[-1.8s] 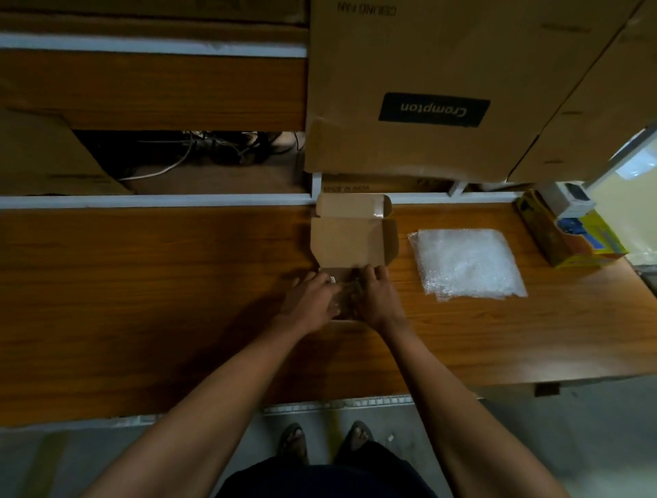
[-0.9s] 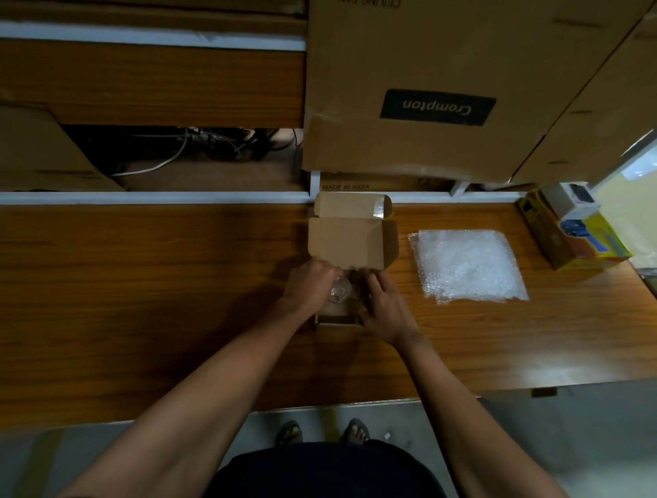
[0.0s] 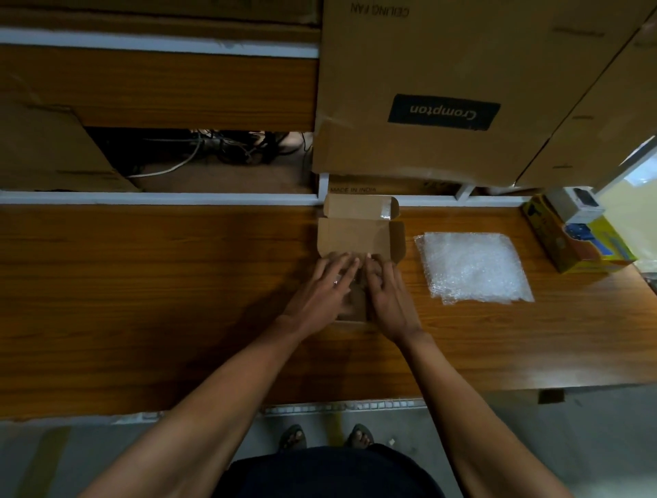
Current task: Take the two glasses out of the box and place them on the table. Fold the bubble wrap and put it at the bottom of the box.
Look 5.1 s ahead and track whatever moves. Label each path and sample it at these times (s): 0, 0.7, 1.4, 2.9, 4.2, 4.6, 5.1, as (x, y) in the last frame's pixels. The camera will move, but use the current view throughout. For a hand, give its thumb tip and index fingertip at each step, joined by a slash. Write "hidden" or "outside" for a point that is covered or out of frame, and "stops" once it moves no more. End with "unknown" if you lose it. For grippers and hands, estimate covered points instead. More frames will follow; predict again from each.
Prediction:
clear glass with white sticker: (337, 277) (228, 260) (214, 247) (219, 243) stops
small clear glass: (370, 277) (266, 253) (255, 242) (260, 243) stops
left hand: (345, 290)/(353, 259) (240, 267)/(236, 234) (223, 249)/(219, 217) (354, 318)/(342, 296) (449, 293)/(457, 268) (440, 277)/(451, 273) (474, 297)/(472, 273)
right hand: (363, 301)/(370, 257) (265, 268)/(257, 228) (244, 247)/(247, 217) (361, 316)/(377, 284) (462, 294)/(482, 274) (482, 299)/(489, 281) (490, 291)/(488, 283)

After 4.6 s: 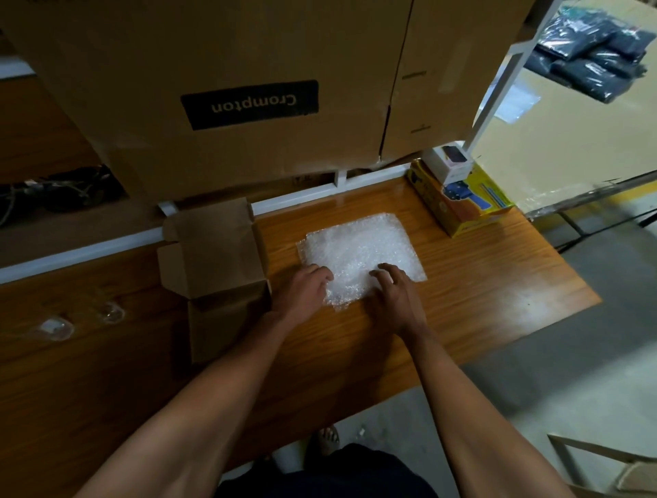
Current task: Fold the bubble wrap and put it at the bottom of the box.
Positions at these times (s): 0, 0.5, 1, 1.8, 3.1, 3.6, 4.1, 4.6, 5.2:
bubble wrap sheet: (361, 256) (358, 253) (358, 256) (363, 229) (265, 206) (250, 211) (267, 241) (263, 242) (272, 235)
left hand: (320, 285)/(331, 278) (358, 299)/(352, 271) (349, 278)/(349, 279) (347, 227)/(358, 176) (192, 146)/(191, 135) (200, 196)/(193, 179) (208, 225)/(172, 169) (194, 210)/(190, 200) (207, 224)/(208, 208)
right hand: (371, 295)/(375, 273) (376, 284)/(373, 277) (416, 274)/(428, 275) (403, 216)/(393, 218) (285, 166)/(294, 166) (262, 212)/(291, 200) (291, 203)/(312, 182) (294, 234)/(298, 197) (303, 206)/(300, 200)

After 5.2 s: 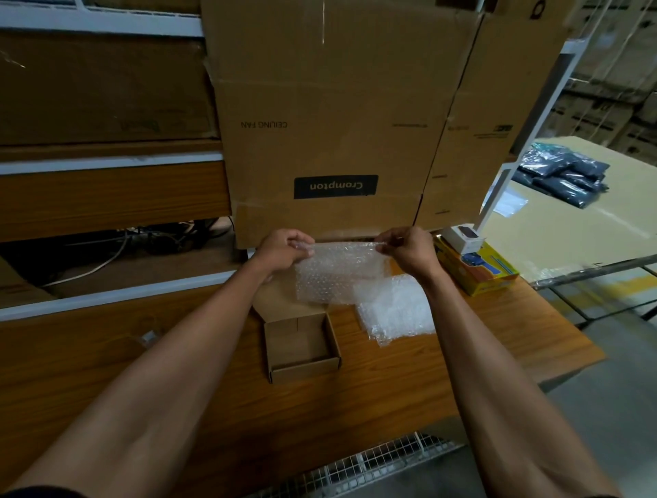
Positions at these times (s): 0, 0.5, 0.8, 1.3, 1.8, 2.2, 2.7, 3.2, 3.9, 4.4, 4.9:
bubble wrap sheet: (342, 272) (350, 271) (342, 278) (334, 289) (311, 320) (299, 335) stops
left hand: (312, 253)/(313, 244) (315, 241)/(317, 245) (315, 242)/(319, 249) (316, 266)/(292, 257) (294, 317)/(264, 299) (279, 336)/(256, 326) (279, 332)/(260, 318) (296, 342)/(286, 325) (310, 357)/(291, 330) (312, 357)/(296, 332) (294, 378)/(290, 351)
right hand: (378, 246)/(377, 242) (385, 239)/(383, 243) (375, 255)/(377, 258) (362, 271)/(369, 269) (336, 310)/(338, 301) (322, 323)/(330, 310) (314, 318)/(313, 303) (303, 348)/(308, 318) (306, 346)/(312, 326) (305, 357)/(297, 335) (316, 363)/(310, 348)

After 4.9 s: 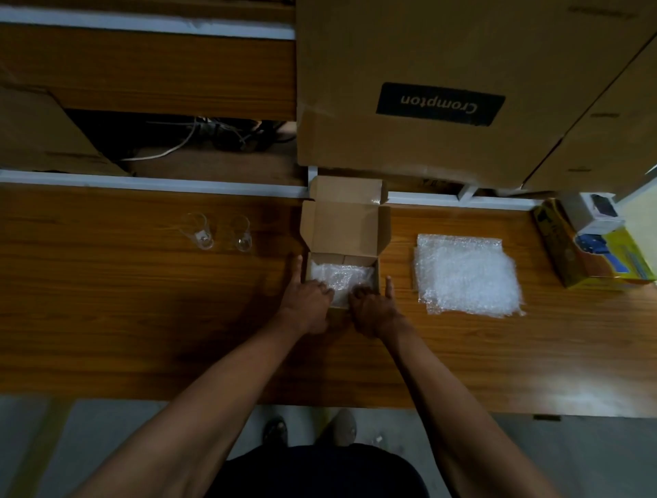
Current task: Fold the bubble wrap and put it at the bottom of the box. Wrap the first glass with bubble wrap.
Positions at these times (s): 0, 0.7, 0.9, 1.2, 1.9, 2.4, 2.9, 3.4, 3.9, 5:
left hand: (326, 319)/(329, 290) (310, 314)/(327, 305) (310, 314)/(325, 306) (329, 320)/(335, 290) (340, 322)/(335, 271) (346, 323)/(336, 269) (341, 321)/(338, 277) (321, 316)/(333, 306) (322, 318)/(328, 312) (436, 258)/(425, 240)
right hand: (352, 311)/(350, 292) (354, 315)/(354, 313) (354, 316)/(355, 317) (336, 325)/(347, 283) (341, 331)/(352, 275) (343, 335)/(350, 274) (341, 325)/(352, 280) (355, 319)/(356, 317) (355, 323)/(359, 322) (447, 287)/(458, 265)

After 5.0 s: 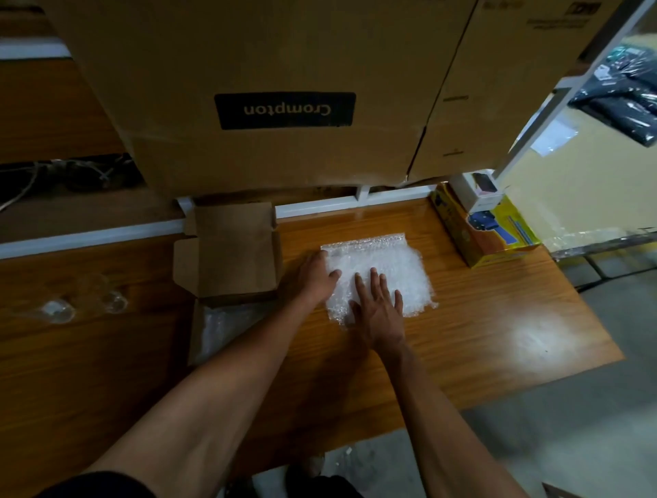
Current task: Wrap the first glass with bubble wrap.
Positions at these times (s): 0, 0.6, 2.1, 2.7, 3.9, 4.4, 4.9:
bubble wrap sheet: (377, 275) (378, 276) (377, 278) (369, 284) (370, 277) (362, 270) (359, 267)
left hand: (338, 270)/(326, 252) (341, 264)/(342, 261) (339, 253)/(335, 254) (368, 269)/(363, 253) (359, 260)/(359, 241) (346, 244)/(348, 239) (342, 232)/(348, 229)
right hand: (354, 299)/(361, 272) (356, 300)/(366, 271) (375, 277)/(360, 275) (384, 285)/(420, 267) (415, 247)/(413, 244) (421, 241)/(413, 234) (393, 256)/(408, 250)

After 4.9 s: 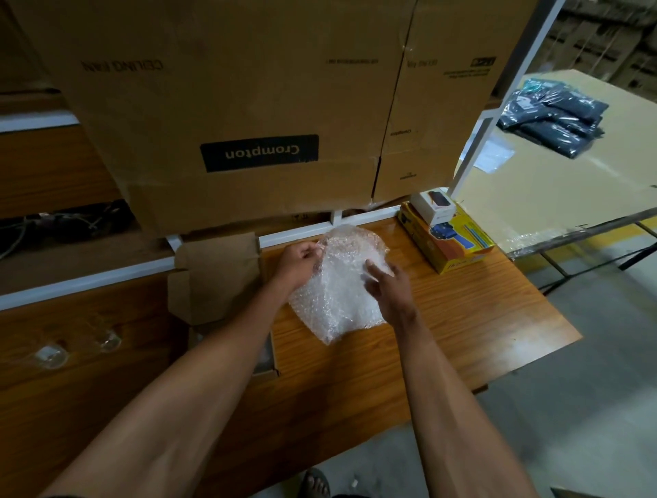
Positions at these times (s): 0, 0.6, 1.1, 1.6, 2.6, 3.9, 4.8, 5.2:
bubble wrap sheet: (339, 281) (328, 259) (303, 260) (269, 282) (221, 318) (47, 353) outside outside
left hand: (318, 250)/(324, 246) (307, 252)/(305, 240) (289, 255)/(280, 242) (257, 267)/(254, 256) (194, 294)/(200, 282) (17, 357)/(19, 316) outside outside
right hand: (366, 265)/(379, 261) (360, 235)/(348, 229) (346, 216)/(321, 217) (299, 240)/(295, 244) (248, 293)/(253, 286) (60, 351)/(76, 322) outside outside/(2, 301)

